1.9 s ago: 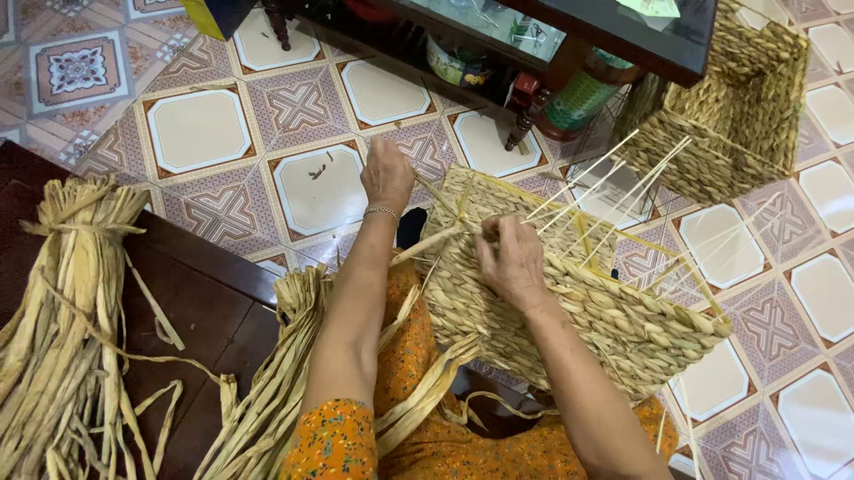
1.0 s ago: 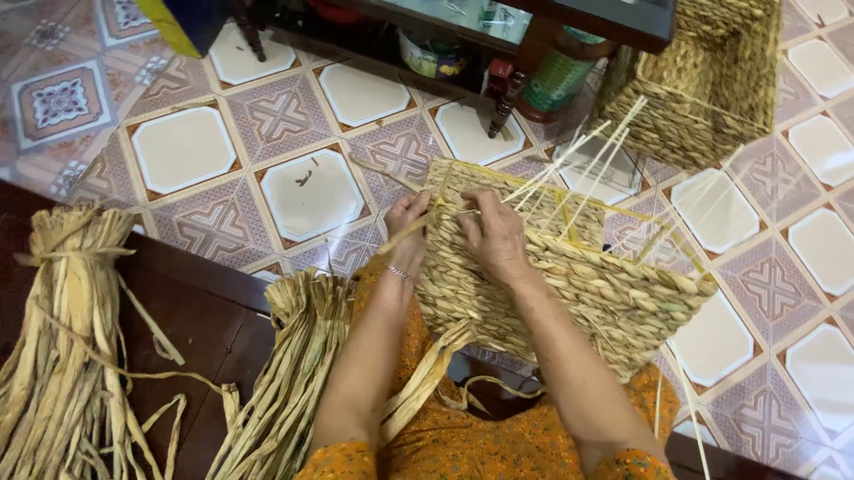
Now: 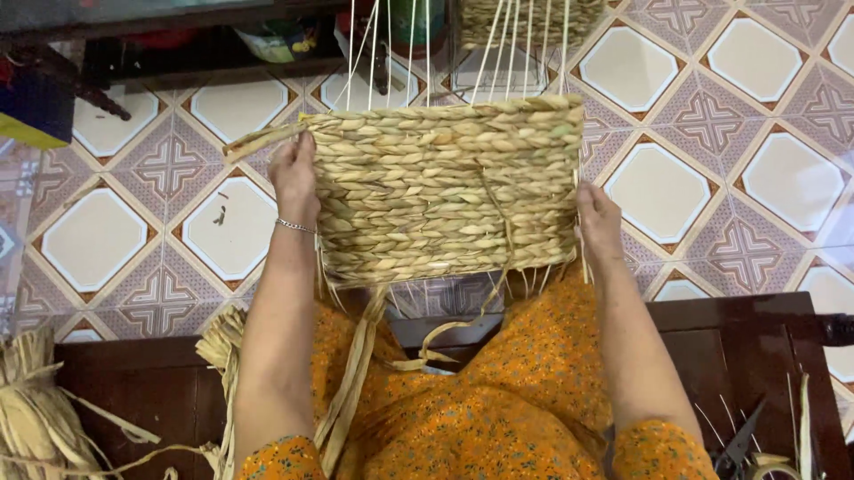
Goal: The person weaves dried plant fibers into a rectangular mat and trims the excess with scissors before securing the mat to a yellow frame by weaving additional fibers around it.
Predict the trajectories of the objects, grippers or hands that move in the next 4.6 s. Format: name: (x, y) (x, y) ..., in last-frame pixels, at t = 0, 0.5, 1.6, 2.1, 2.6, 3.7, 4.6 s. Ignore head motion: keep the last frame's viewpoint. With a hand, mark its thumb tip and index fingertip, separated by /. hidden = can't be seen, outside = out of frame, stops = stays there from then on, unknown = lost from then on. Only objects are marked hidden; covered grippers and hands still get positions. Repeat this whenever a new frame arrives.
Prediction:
black scissors: (738, 448) (738, 448) (738, 448) (738, 448) (718, 440) (695, 345) (561, 277)
single dried fiber strand: (507, 240) (507, 240) (507, 240) (507, 240) (507, 240) (498, 238) (409, 249)
left hand: (303, 132)/(310, 132) (343, 188)/(324, 161) unknown
right hand: (583, 186)/(577, 186) (571, 182)/(572, 175) (607, 234)/(609, 223) (690, 401)/(692, 408) (682, 462)/(702, 455) (657, 361)/(626, 349) (542, 271)/(512, 285)

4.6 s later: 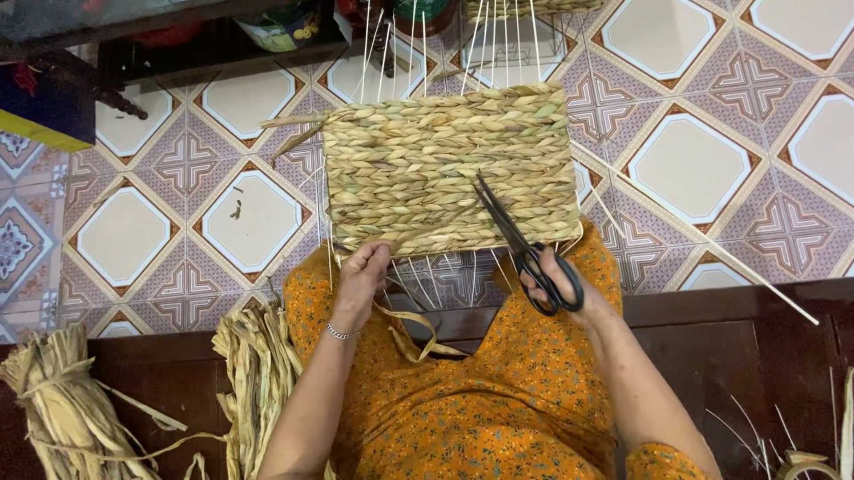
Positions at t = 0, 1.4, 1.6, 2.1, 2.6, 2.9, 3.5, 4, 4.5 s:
woven fiber mat on yellow wire frame: (450, 171) (450, 171) (450, 171) (443, 183) (444, 182) (446, 188) stops
black scissors: (526, 253) (528, 211) (524, 206) (528, 201) (565, 187) (583, 178) (589, 166) (575, 171) (570, 165)
single dried fiber strand: (414, 232) hidden (197, 377) stops
left hand: (386, 249)/(394, 247) (177, 430)/(177, 434) (301, 330)/(298, 331) (492, 157)/(490, 151) (472, 133)/(474, 129) (513, 145)/(507, 147) (520, 136)/(514, 129) (499, 124)/(497, 132) (498, 127)/(492, 125)
right hand: (544, 248)/(519, 264) (532, 236)/(542, 200) (528, 233)/(536, 195) (530, 238)/(534, 197) (551, 234)/(565, 198) (576, 237)/(587, 195) (576, 230)/(586, 187) (567, 223)/(574, 189) (558, 227)/(573, 190)

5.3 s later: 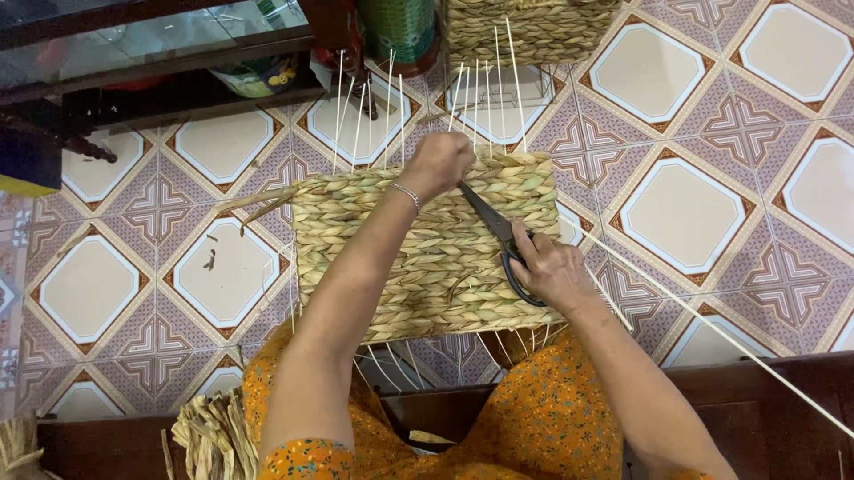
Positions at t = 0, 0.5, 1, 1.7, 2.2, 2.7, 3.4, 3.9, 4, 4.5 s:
woven fiber mat on yellow wire frame: (427, 249) (431, 249) (430, 250) (432, 253) (433, 250) (434, 249) (435, 248) (440, 248) (442, 238) (430, 226)
black scissors: (506, 237) (528, 238) (483, 249) (465, 242) (462, 247) (430, 248) (421, 245) (416, 236) stops
left hand: (469, 157)/(467, 166) (299, 133)/(296, 135) (401, 199)/(412, 194) (402, 195)/(397, 197) (305, 196)/(308, 189) (335, 208)/(338, 214) (267, 189)/(270, 188) (287, 205)/(284, 206) (287, 200)/(285, 200) (326, 297)/(308, 294)
right hand: (510, 259)/(516, 220) (523, 265)/(541, 227) (498, 278)/(494, 234) (477, 270)/(471, 226) (480, 273)/(467, 229) (444, 273)/(436, 231) (426, 266)/(423, 229) (438, 260)/(423, 220) (440, 259)/(423, 218) (445, 260)/(427, 224)

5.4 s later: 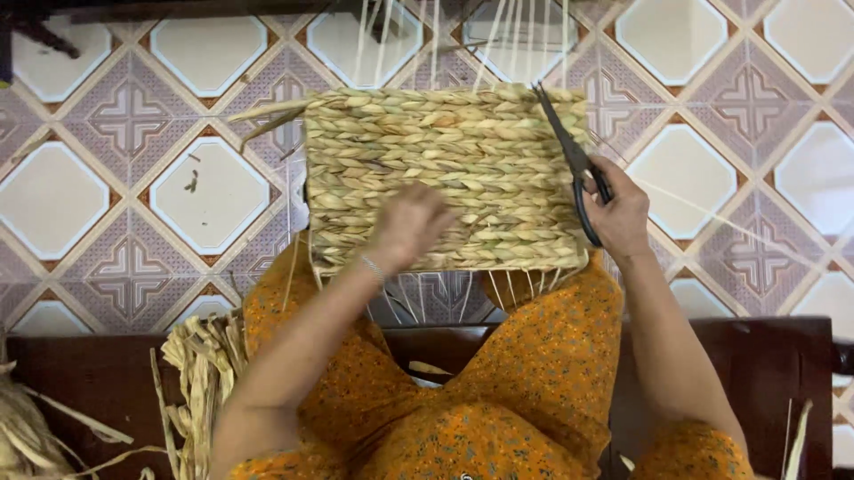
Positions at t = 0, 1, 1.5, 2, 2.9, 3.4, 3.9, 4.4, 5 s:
woven fiber mat on yellow wire frame: (447, 180) (430, 174) (430, 180) (429, 179) (420, 185) (436, 182) (435, 194) (443, 204) (467, 121)
black scissors: (576, 163) (599, 323) (598, 320) (605, 317) (589, 321) (598, 317) (595, 109) (591, 133) (821, 98)
left hand: (449, 210)/(432, 211) (529, 261)/(534, 208) (530, 260)/(533, 216) (563, 222)/(563, 223) (561, 214)/(565, 209) (545, 181)/(546, 182) (321, 141)/(301, 155) (308, 149)/(302, 168) (149, 126)/(201, 139)
right hand: (579, 185)/(593, 157) (602, 327)/(592, 350) (600, 315)/(581, 337) (607, 316)/(590, 347) (587, 318)/(576, 325) (585, 323)/(589, 319) (571, 126)/(591, 116) (573, 145)/(587, 131) (806, 95)/(771, 70)

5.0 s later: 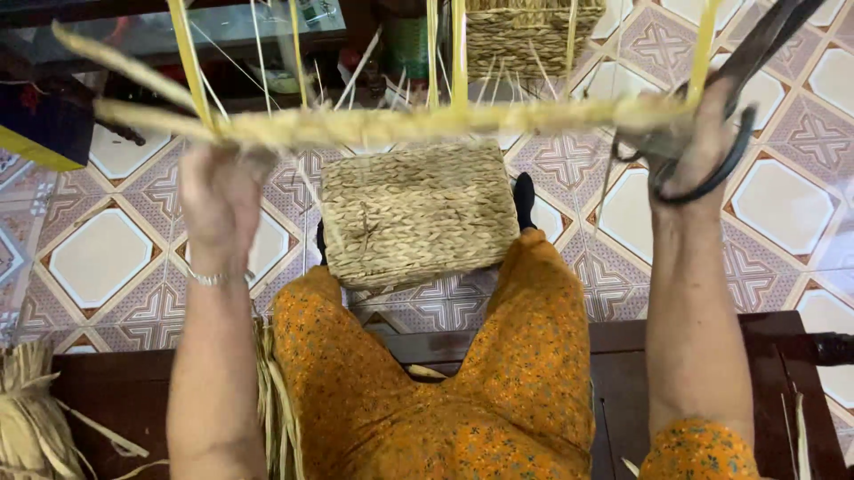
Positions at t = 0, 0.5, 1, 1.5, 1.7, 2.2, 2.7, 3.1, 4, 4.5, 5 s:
woven fiber mat on yellow wire frame: (447, 120) (450, 244) (453, 273) (448, 296) (451, 298) (447, 283) (448, 284) (441, 282) stops
black scissors: (727, 93) (635, 252) (657, 293) (660, 335) (656, 337) (757, 431) (524, 357) (492, 336) (508, 347) (494, 349) (513, 334)
left hand: (211, 132)/(247, 143) (321, 301)/(319, 270) (324, 327)/(311, 295) (322, 377)/(308, 340) (320, 380)/(304, 345) (387, 374)/(392, 367) (427, 310)/(424, 307) (422, 299)/(417, 301) (421, 311)/(415, 316) (417, 309)/(416, 307) (389, 280)/(393, 278)
right hand: (712, 90)/(688, 78) (595, 282)/(616, 247) (607, 317)/(627, 283) (605, 363)/(633, 322) (605, 360)/(632, 323) (715, 406)/(726, 403) (525, 395)/(540, 345) (495, 373)/(499, 322) (513, 383)/(523, 336) (499, 385)/(503, 332) (511, 376)/(523, 331)

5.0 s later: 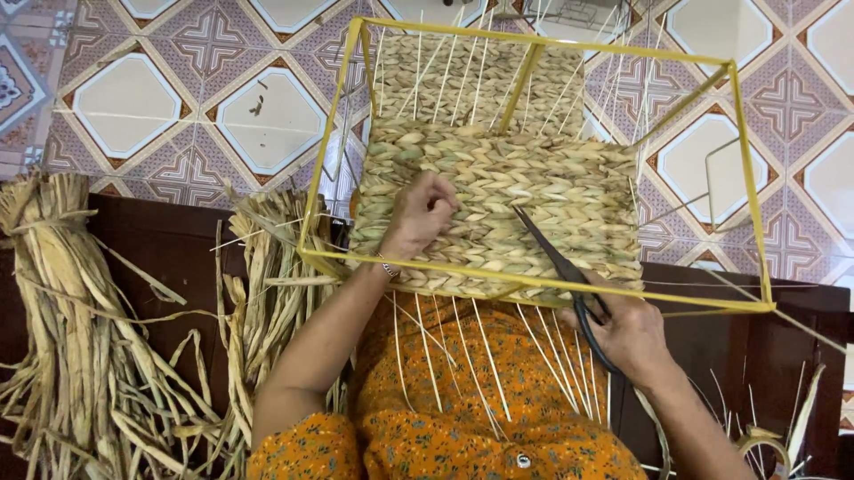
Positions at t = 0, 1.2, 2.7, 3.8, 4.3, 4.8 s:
woven fiber mat on yellow wire frame: (496, 209) (493, 225) (497, 228) (493, 232) (493, 230) (489, 237)
black scissors: (571, 277) (545, 289) (572, 263) (546, 234) (545, 228) (560, 224)
left hand: (446, 196)/(451, 195) (494, 222)/(490, 224) (475, 169)/(478, 157) (496, 165)/(493, 165) (499, 162)/(494, 167) (493, 150)/(500, 146)
right hand: (561, 319)/(582, 276) (546, 325)/(565, 277) (551, 299)/(584, 253) (539, 263)/(562, 224) (538, 260)/(562, 220) (544, 253)/(579, 216)

